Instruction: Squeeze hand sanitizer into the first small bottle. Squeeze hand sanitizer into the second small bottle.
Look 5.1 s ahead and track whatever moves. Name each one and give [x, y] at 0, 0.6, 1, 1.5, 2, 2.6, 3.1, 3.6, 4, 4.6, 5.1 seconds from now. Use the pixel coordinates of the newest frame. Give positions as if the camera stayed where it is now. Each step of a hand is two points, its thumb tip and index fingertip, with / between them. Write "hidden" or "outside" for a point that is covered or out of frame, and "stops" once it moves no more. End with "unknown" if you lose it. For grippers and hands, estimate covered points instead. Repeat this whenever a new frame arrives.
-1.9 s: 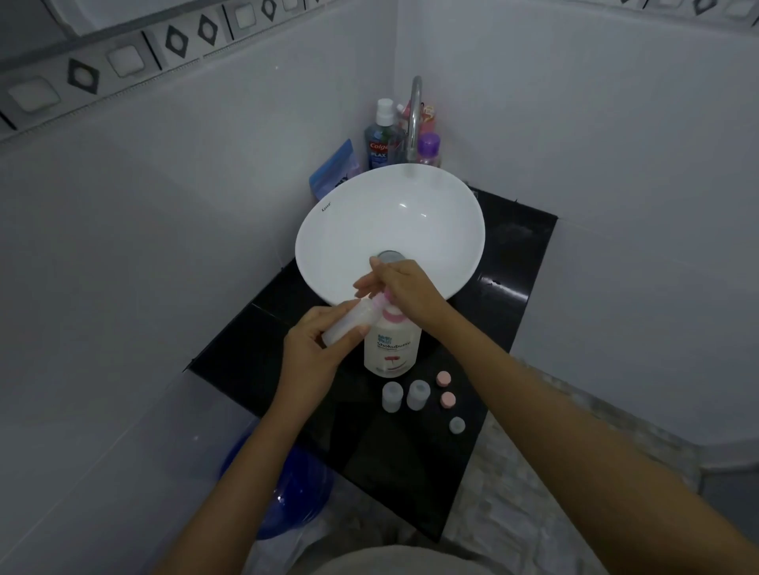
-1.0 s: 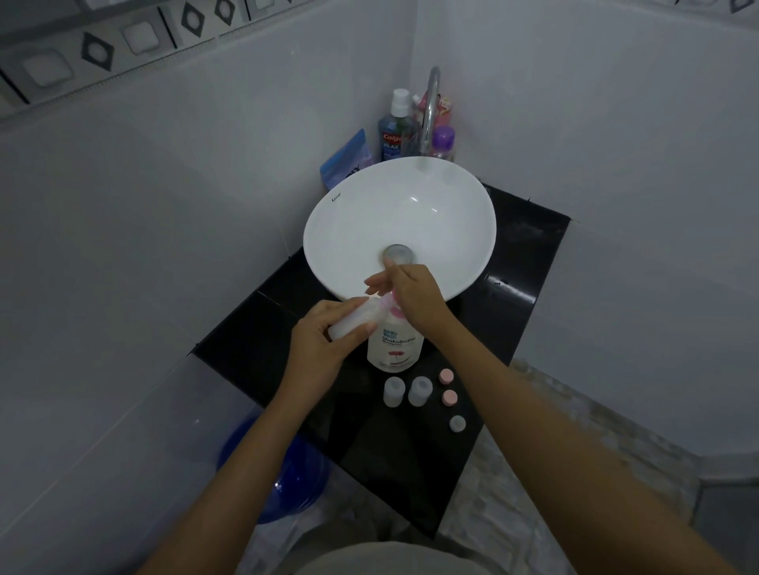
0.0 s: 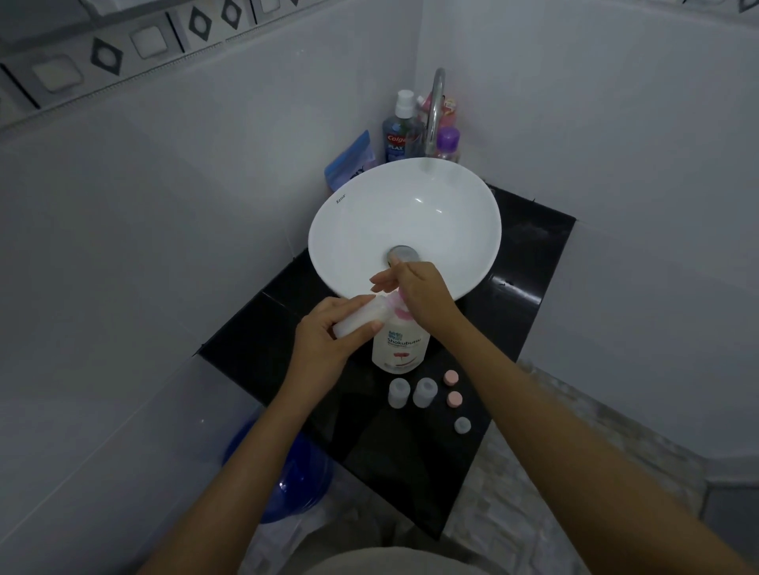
small translucent bottle: [362, 317] [363, 316] [353, 320] [369, 393] stops
small translucent bottle: [398, 394] [398, 394] [398, 394] [398, 394] [399, 393] [364, 327] [362, 318] stops
left hand: [376, 323]/[372, 292] [374, 326]/[369, 293] [361, 333]/[351, 295] [373, 404]/[374, 383] [409, 403]/[392, 371] [380, 330]/[369, 309] [382, 318]/[369, 292] [380, 318]/[370, 291] [382, 321]/[373, 297] stops

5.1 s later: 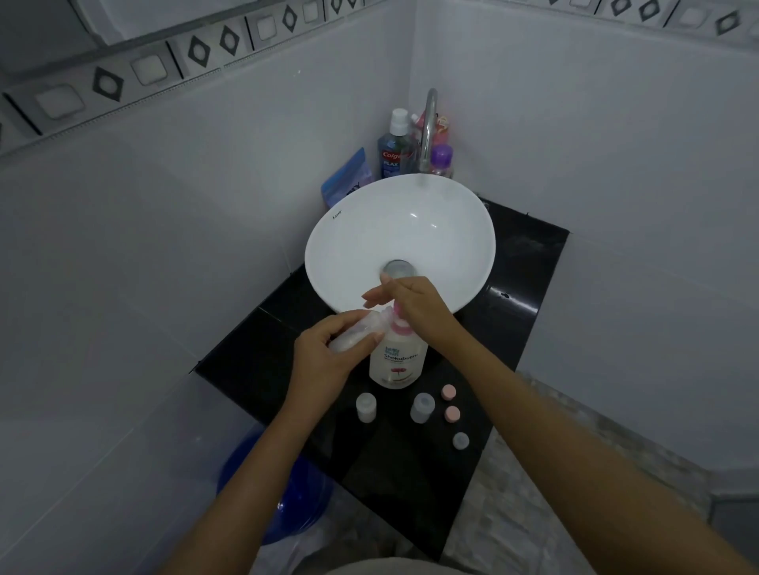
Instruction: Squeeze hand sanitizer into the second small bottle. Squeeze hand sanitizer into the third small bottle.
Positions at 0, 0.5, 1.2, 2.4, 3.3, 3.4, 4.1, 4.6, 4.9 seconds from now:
small translucent bottle: [359, 331] [360, 332] [358, 325] [356, 327] [355, 335] [345, 333] [395, 401] stops
left hand: [377, 334]/[371, 311] [378, 336]/[373, 311] [377, 328]/[369, 303] [377, 335]/[370, 309] [374, 340]/[360, 317] [365, 338]/[349, 314] [405, 412]/[395, 390] [404, 413]/[394, 384] [424, 415]/[411, 386]

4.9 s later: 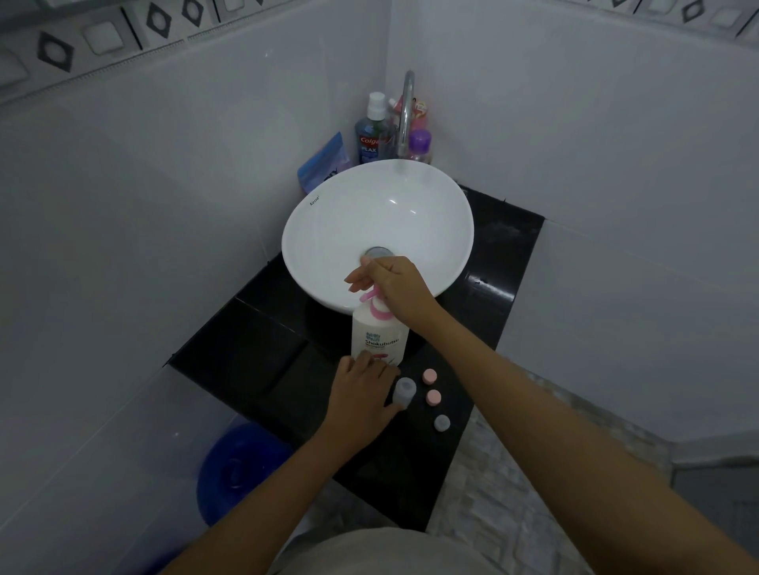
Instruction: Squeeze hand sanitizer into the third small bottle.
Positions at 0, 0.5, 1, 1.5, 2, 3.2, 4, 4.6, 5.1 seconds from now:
small translucent bottle: [403, 392] [409, 391] [337, 328] [338, 317] stops
left hand: [406, 399]/[393, 371] [415, 395]/[408, 375] [356, 333]/[346, 310] [356, 321]/[345, 293] [357, 319]/[349, 293] [357, 317]/[349, 288] [358, 323]/[351, 296] stops

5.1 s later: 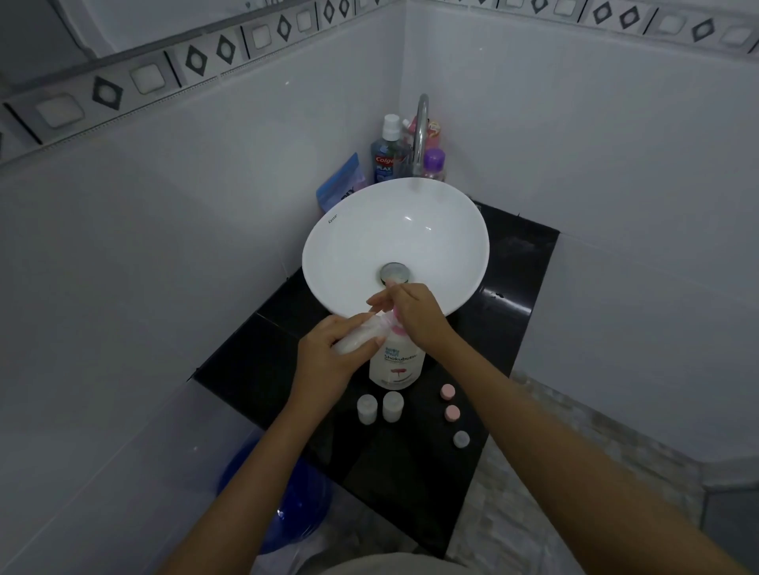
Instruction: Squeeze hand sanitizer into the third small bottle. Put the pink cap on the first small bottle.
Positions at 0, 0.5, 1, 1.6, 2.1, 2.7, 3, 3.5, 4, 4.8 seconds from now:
small translucent bottle: [362, 333] [362, 332] [360, 328] [362, 337] [352, 340] [362, 380] [365, 393] [364, 402] [375, 400] [378, 394]
pink cap: [447, 391] [447, 391] [447, 391] [447, 391] [447, 391] [447, 391] [447, 391] [447, 390] [412, 388] [417, 386]
left hand: [379, 338]/[372, 310] [380, 336]/[371, 309] [378, 332]/[370, 306] [375, 342]/[365, 313] [361, 344]/[352, 316] [371, 382]/[365, 355] [377, 391]/[373, 374] [372, 406]/[368, 387] [387, 403]/[384, 384] [389, 396]/[388, 379]
right hand: [388, 280]/[368, 303] [390, 278]/[368, 301] [385, 276]/[366, 296] [388, 278]/[369, 298] [386, 276]/[369, 296] [445, 266]/[429, 275] [449, 368]/[455, 373] [446, 389]/[452, 390] [417, 391]/[411, 378] [419, 374]/[417, 377]

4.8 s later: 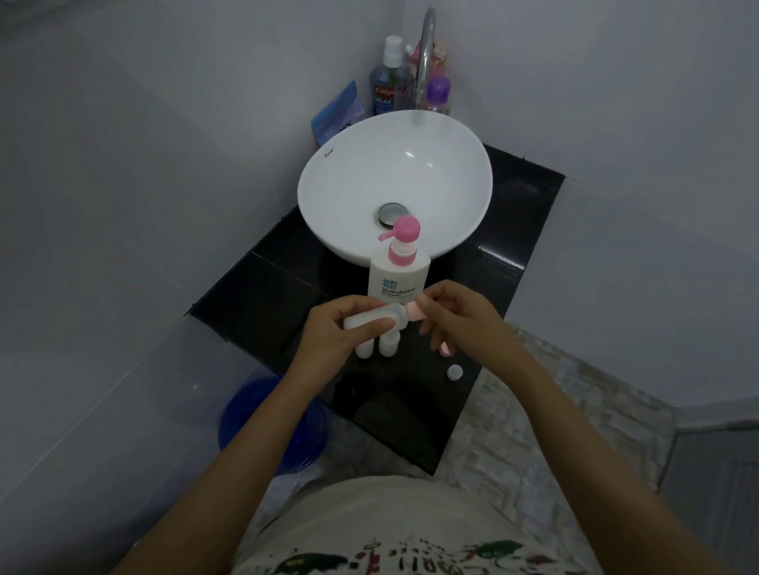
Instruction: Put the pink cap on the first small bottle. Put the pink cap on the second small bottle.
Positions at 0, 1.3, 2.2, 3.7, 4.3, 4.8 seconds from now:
small translucent bottle: [389, 344] [389, 344] [389, 344] [389, 341] [389, 331] [377, 328]
small translucent bottle: [376, 320] [383, 321] [386, 324] [417, 339] stops
pink cap: [415, 311] [422, 313] [425, 315] [421, 329] stops
pink cap: [446, 350] [446, 350] [446, 350] hidden hidden [447, 310]
left hand: [387, 322]/[386, 306] [395, 321]/[395, 304] [397, 324]/[398, 305] [395, 349]/[388, 320] [396, 336]/[383, 317] [382, 332]/[372, 303]
right hand: [418, 300]/[415, 304] [424, 306]/[419, 315] [428, 314]/[420, 307] [416, 333]/[418, 321] [438, 349]/[448, 336] [445, 311]/[447, 298]

